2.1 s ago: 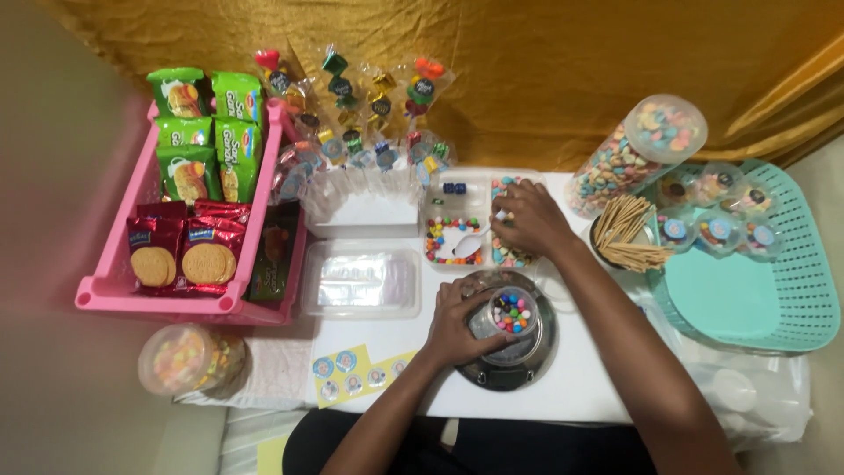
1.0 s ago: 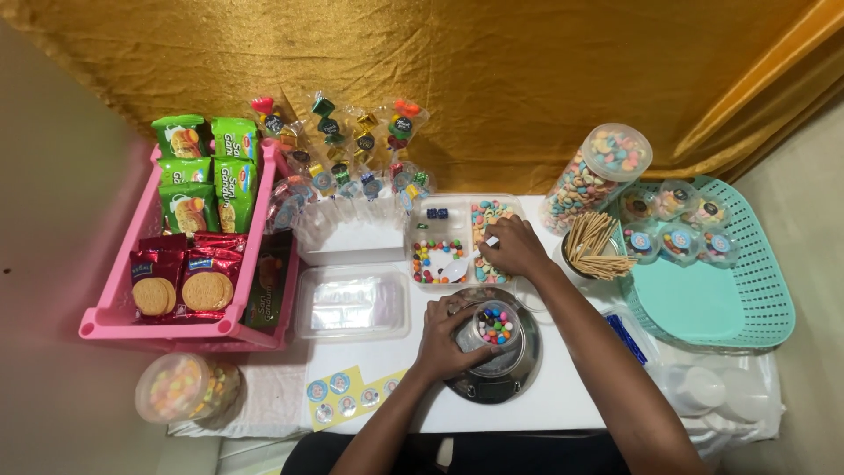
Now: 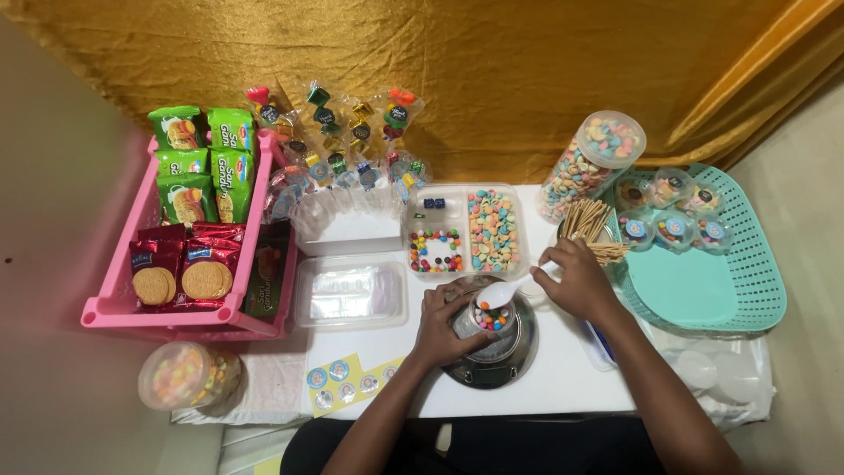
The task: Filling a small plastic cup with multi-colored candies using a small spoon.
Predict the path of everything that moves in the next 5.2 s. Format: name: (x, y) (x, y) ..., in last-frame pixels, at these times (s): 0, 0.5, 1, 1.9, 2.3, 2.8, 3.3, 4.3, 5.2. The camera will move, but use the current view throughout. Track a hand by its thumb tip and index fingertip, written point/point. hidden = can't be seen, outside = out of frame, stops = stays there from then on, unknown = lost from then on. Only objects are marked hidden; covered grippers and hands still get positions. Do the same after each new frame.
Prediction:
small white plastic spoon: (520, 282) (520, 300) (521, 309) (524, 301) (500, 264) (463, 241) (453, 244) (460, 246) (481, 255)
right hand: (535, 273)/(543, 269) (530, 296)/(541, 290) (533, 305)/(545, 303) (538, 300)/(552, 298) (509, 264)/(524, 260) (470, 233)/(478, 222) (458, 235)/(464, 228) (467, 237)/(474, 237) (497, 248)/(503, 247)

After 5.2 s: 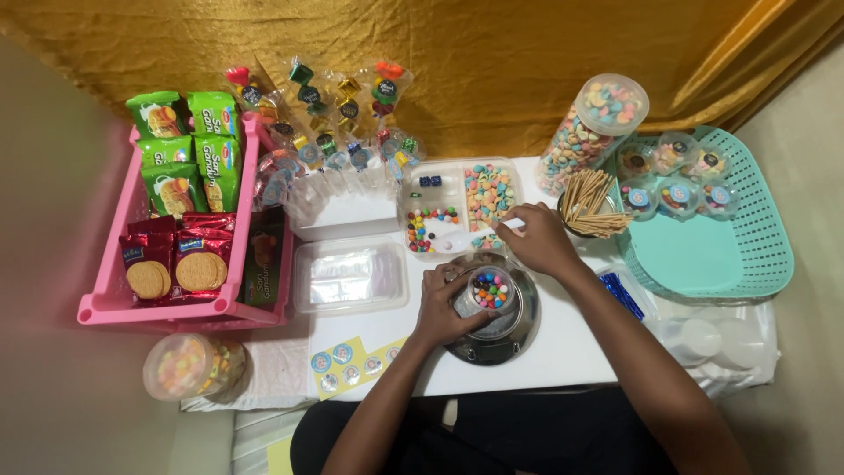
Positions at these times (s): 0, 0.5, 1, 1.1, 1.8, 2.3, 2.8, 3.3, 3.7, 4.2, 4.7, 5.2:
small white plastic spoon: (480, 234) (529, 281) (517, 294) (519, 292) (515, 298) (518, 298) (517, 301) (520, 289) (493, 224) (457, 215) (450, 218) (468, 219)
small clear plastic cup of colorful candies: (488, 290) (487, 294) (486, 293) (487, 293) (483, 294) (480, 298) (477, 299) (480, 305) stops
left hand: (493, 317)/(478, 275) (493, 317)/(477, 274) (494, 321)/(478, 276) (495, 319)/(478, 275) (497, 322)/(475, 275) (498, 323)/(473, 277) (497, 323)/(473, 280) (496, 326)/(480, 279) (492, 331)/(483, 283) stops
right hand: (495, 225)/(502, 224) (549, 276)/(559, 278) (523, 295)/(538, 290) (527, 294)/(542, 290) (527, 302)/(540, 296) (532, 299)/(545, 296) (531, 300)/(544, 298) (538, 289)/(552, 289) (505, 224)/(520, 221) (465, 210)/(474, 205) (460, 211)/(466, 212) (482, 214)/(488, 209)

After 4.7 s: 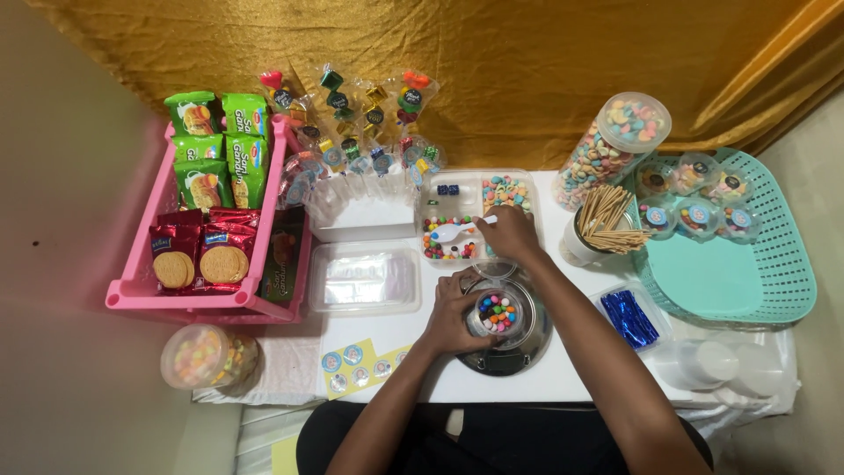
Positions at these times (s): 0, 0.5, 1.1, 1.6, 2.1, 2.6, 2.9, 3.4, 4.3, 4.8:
small white plastic spoon: (468, 226) (486, 228) (537, 299) (530, 303) (517, 267) (484, 234) (477, 234) (482, 228) (543, 295) (535, 299)
right hand: (478, 220)/(484, 221) (501, 223)/(507, 219) (552, 292)/(560, 291) (546, 300)/(556, 293) (535, 263)/(545, 262) (494, 230)/(504, 226) (485, 227)/(492, 225) (498, 223)/(502, 224) (559, 288)/(564, 284) (548, 293)/(561, 287)

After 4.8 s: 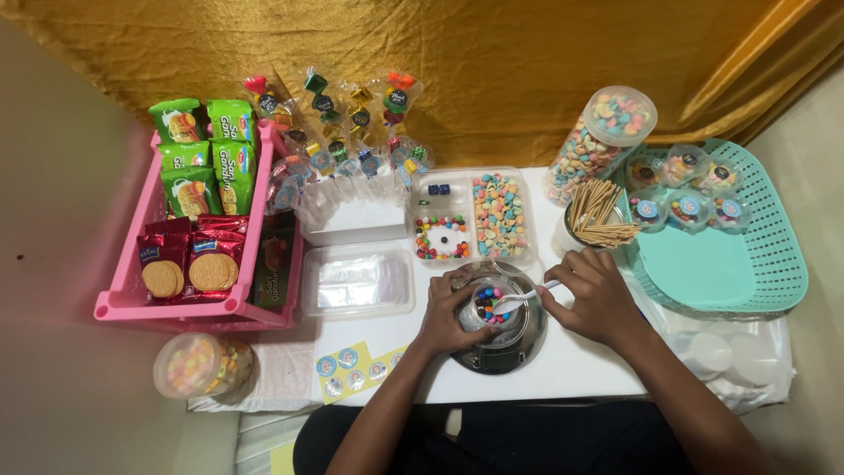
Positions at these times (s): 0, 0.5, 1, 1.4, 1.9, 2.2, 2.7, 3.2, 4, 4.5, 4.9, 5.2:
small white plastic spoon: (526, 296) (521, 296) (515, 302) (524, 300) (514, 253) (482, 229) (465, 225) (463, 232) (476, 241) (528, 287) (521, 301) (528, 303)
right hand: (539, 289)/(551, 283) (541, 293)/(549, 286) (530, 302)/(535, 296) (538, 297)/(546, 291) (530, 254)/(543, 249) (491, 225)/(502, 217) (469, 219)/(474, 210) (472, 227)/(480, 220) (496, 231)/(503, 227) (544, 282)/(556, 278) (530, 302)/(550, 299) (540, 306)/(560, 302)

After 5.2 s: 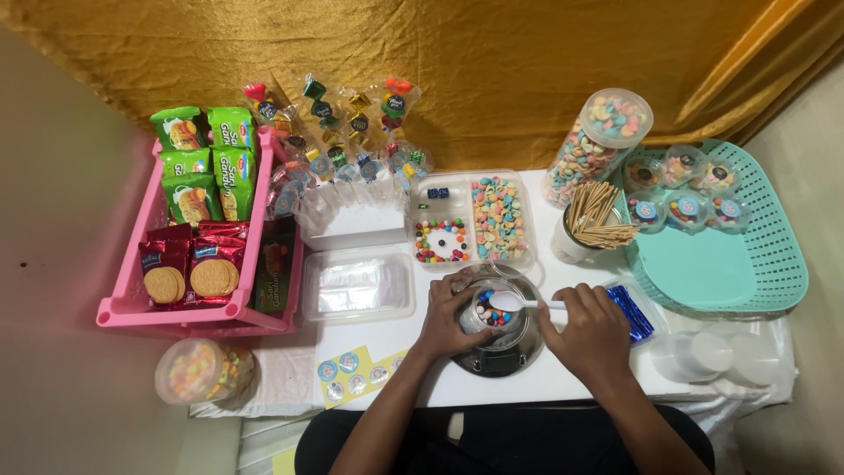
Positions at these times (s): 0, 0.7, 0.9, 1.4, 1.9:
right hand: (541, 306)/(561, 302) (533, 309)/(550, 306) (542, 305)/(561, 304) (558, 302)/(573, 303) (545, 308)/(559, 305)

